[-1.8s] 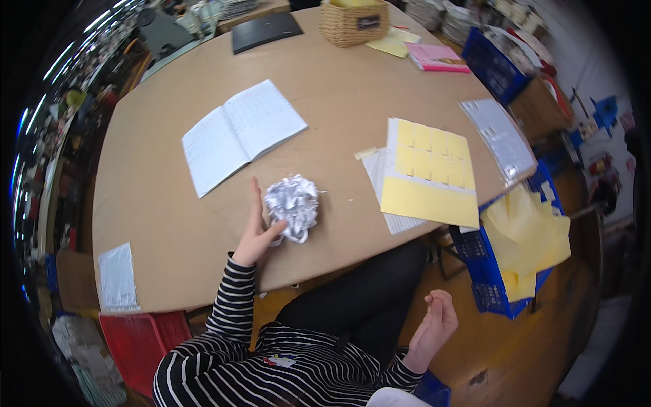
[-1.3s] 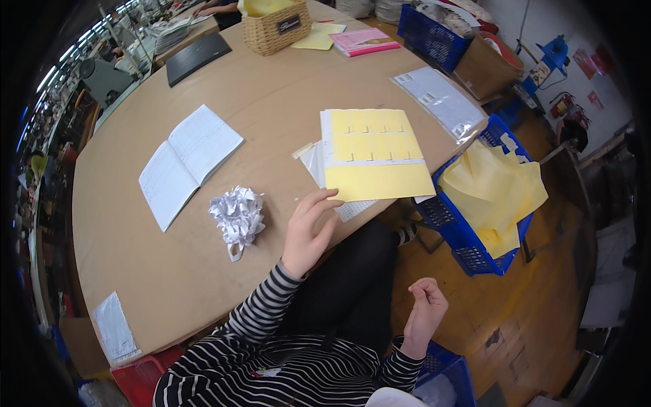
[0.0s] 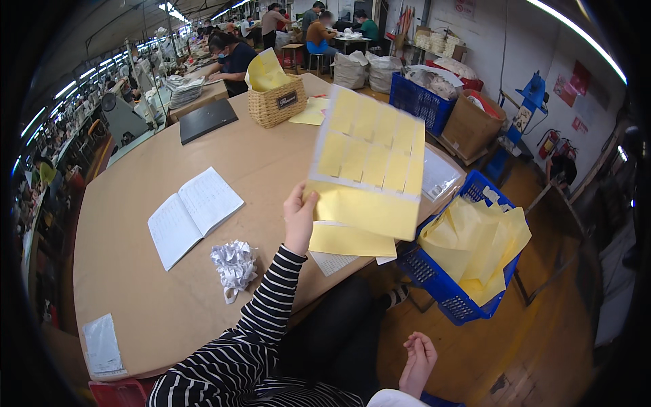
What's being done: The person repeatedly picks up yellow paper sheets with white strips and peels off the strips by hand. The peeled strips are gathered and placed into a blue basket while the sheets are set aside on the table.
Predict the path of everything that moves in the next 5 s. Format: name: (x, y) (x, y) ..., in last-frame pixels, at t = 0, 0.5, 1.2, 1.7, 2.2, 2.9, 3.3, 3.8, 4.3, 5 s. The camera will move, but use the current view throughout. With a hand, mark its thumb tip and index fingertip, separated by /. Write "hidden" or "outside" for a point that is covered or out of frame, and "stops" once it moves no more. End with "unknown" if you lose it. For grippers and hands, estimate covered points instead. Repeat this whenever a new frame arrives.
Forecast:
yellow paper sheet: (368, 166) (449, 273) (423, 306) (421, 332) (406, 315) (375, 309) (374, 314) (374, 318) (375, 315) (370, 314)
left hand: (314, 193)/(317, 182) (385, 293)/(389, 278) (393, 338)/(415, 325) (372, 324)/(400, 316) (339, 315)/(356, 312) (341, 327)/(345, 323) (343, 335)/(347, 336) (336, 336)/(341, 334) (338, 338)/(343, 329) (333, 330)/(336, 327)
right hand: (417, 339)/(414, 334) (439, 345)/(459, 335) (406, 336)/(439, 316) (452, 346)/(455, 335) (444, 400)/(443, 391) (352, 335)/(355, 327) (351, 335)/(354, 331) (345, 335)/(348, 331) (344, 338)/(345, 337) (364, 331)/(362, 330)

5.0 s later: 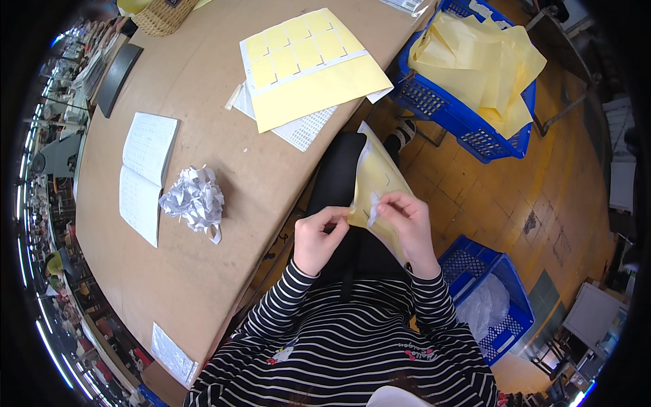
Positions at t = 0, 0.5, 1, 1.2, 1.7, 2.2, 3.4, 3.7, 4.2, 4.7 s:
yellow paper sheet: (380, 183) (390, 180) (386, 175) (383, 177) (386, 177) (395, 184) (386, 215) (380, 225) (371, 224) (370, 230)
white peel-off strips: (373, 209) (357, 215) (364, 200) (365, 212) (373, 203) (389, 218) (365, 228) (383, 225) (379, 232) (400, 220)
left hand: (343, 218)/(344, 213) (349, 219)/(349, 211) (345, 215)/(340, 206) (356, 221)/(353, 201) (358, 218)/(361, 212) (351, 227)/(352, 209) (341, 272)/(357, 235) (336, 277)/(355, 234) (350, 223)/(355, 203) (344, 230)/(344, 193)
right hand: (380, 208)/(378, 207) (359, 216)/(363, 216) (365, 208)/(366, 200) (368, 212)/(368, 205) (372, 212)/(376, 205) (390, 217)/(378, 207) (364, 233)/(369, 223) (376, 224)/(376, 215) (374, 217)/(364, 210) (414, 207)/(410, 190)

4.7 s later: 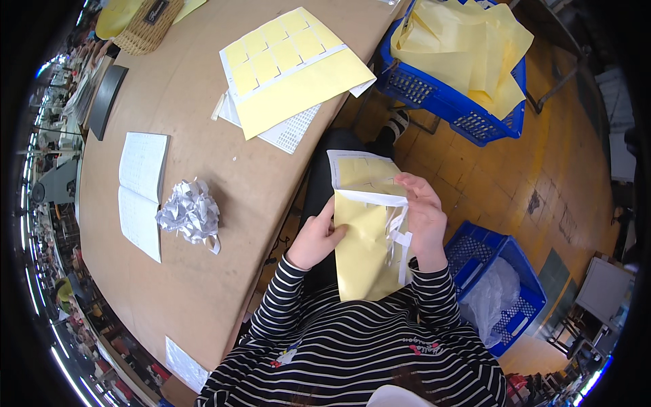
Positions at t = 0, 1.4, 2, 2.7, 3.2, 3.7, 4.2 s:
yellow paper sheet: (368, 226) (364, 210) (339, 200) (324, 192) (325, 193) (346, 183) (352, 192)
white peel-off strips: (397, 214) (413, 188) (446, 177) (434, 200) (397, 174) (470, 179) (461, 197)
left hand: (341, 228)/(338, 190) (313, 186)/(319, 175) (269, 167)/(262, 161) (256, 167)/(262, 154) (260, 169)/(264, 152) (263, 164)/(266, 149) (271, 183)/(277, 166)
right hand: (410, 199)/(403, 182) (432, 172)/(426, 167) (495, 178)/(488, 170) (479, 171)/(497, 137) (402, 134)/(401, 120) (505, 166)/(508, 154) (483, 189)/(488, 160)

